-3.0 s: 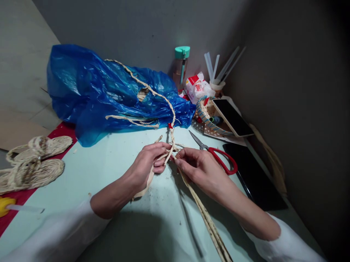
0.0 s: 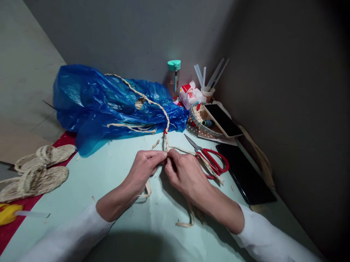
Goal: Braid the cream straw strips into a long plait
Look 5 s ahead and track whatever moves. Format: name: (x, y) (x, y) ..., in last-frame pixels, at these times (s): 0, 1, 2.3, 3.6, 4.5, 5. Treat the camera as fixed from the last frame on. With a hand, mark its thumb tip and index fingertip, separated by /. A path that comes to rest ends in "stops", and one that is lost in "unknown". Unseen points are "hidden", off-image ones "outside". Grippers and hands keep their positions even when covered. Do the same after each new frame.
left hand: (168, 154)/(165, 167) (168, 158)/(170, 162) (169, 158)/(170, 158) (165, 160)/(166, 157) (174, 156)/(173, 162) (171, 159)/(167, 172)
right hand: (169, 162)/(168, 164) (183, 155)/(179, 156) (168, 158)/(171, 159) (168, 156)/(172, 168) (172, 155)/(175, 166) (183, 166)/(176, 168)

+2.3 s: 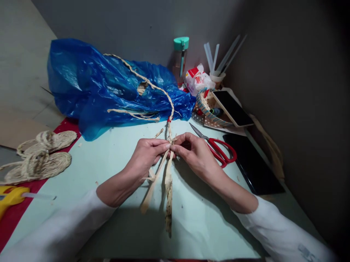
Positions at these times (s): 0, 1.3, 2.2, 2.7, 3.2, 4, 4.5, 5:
left hand: (174, 146)/(175, 146) (169, 148)/(171, 146) (180, 145)/(178, 151) (176, 148)/(171, 160) (177, 150)/(172, 161) (175, 148)/(176, 154) (171, 152)/(172, 154) (177, 162)/(179, 174)
right hand: (173, 146)/(176, 148) (172, 144)/(177, 157) (178, 143)/(180, 155) (188, 155)/(180, 157) (184, 160)/(177, 158) (172, 148)/(168, 153) (176, 149)/(183, 164) (177, 150)/(182, 165)

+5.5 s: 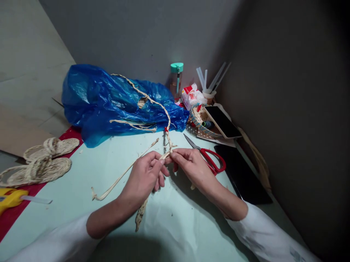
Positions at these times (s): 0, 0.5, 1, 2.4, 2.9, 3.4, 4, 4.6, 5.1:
left hand: (166, 159)/(164, 167) (166, 165)/(169, 170) (166, 154)/(169, 157) (166, 159)/(168, 156) (167, 161)/(160, 152) (170, 177)/(170, 182) (169, 189)/(167, 198) (168, 160)/(170, 162) (169, 164)/(164, 169)
right hand: (173, 154)/(169, 165) (170, 155)/(170, 169) (168, 155)/(167, 165) (166, 156)/(166, 160) (166, 159)/(168, 171) (168, 161)/(176, 174) (168, 158)/(162, 160) (167, 160)/(167, 168) (174, 167)/(172, 168)

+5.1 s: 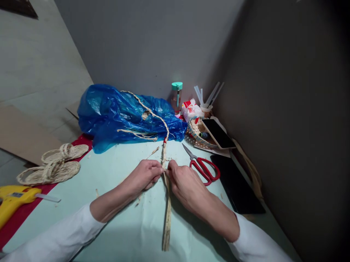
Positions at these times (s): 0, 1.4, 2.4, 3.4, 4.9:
left hand: (167, 169)/(162, 174) (161, 174)/(162, 167) (150, 231)/(147, 250) (167, 167)/(166, 172) (165, 172)/(163, 174)
right hand: (171, 173)/(170, 174) (163, 166)/(165, 184) (162, 167)/(159, 173) (162, 170)/(163, 181) (161, 168)/(164, 180)

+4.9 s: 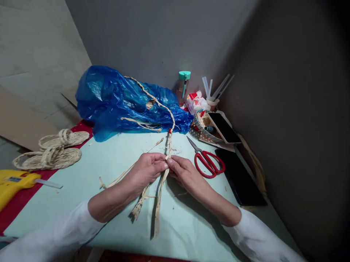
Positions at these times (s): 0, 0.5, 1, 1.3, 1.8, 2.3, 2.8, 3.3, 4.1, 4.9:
cream straw plait with loose ends: (169, 142) (169, 144) (175, 141) (171, 143) (168, 144) (167, 137) (166, 130) (166, 144) stops
long single cream straw strip: (130, 169) (130, 169) (130, 169) (130, 169) (130, 169) (123, 171) (137, 158) (225, 187) (175, 167) (225, 214)
left hand: (172, 163)/(170, 165) (165, 167)/(161, 176) (173, 159)/(171, 156) (177, 165)/(174, 166) (171, 166)/(167, 176) unknown
right hand: (168, 159)/(170, 171) (169, 160)/(169, 177) (173, 158)/(175, 170) (172, 164)/(171, 171) (178, 170)/(182, 184) (144, 146)/(146, 150) (142, 147)/(144, 145) (216, 133)/(212, 127) (177, 171)/(179, 176) (173, 178)/(170, 179)

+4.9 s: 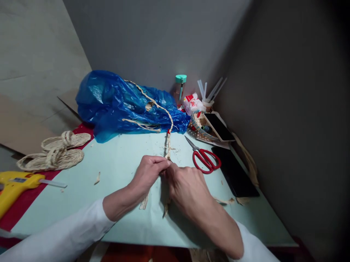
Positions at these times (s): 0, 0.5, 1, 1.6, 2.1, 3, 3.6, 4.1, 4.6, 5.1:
cream straw plait with loose ends: (168, 142) (164, 142) (164, 143) (162, 145) (167, 146) (171, 144) (166, 147) (164, 147) (165, 149) (165, 150)
long single cream straw strip: (221, 202) (159, 171) (144, 224) (158, 225) (167, 229) (145, 218) (145, 230) (133, 234) (123, 240) hidden
left hand: (170, 164)/(168, 175) (167, 160)/(169, 165) (167, 161)/(167, 167) (161, 164)/(161, 166) (159, 167)/(159, 174) (175, 163)/(170, 166) (169, 169)/(165, 181) (168, 168)/(169, 172) (170, 175)/(170, 171) (159, 176)/(159, 189)
right hand: (174, 174)/(171, 175) (163, 175)/(164, 178) (260, 180)/(241, 165) (157, 165)/(161, 173) (165, 164)/(165, 178) (167, 163)/(169, 171) (173, 172)/(173, 175) (169, 170)/(169, 181) (162, 168)/(165, 173) (163, 170)/(169, 185)

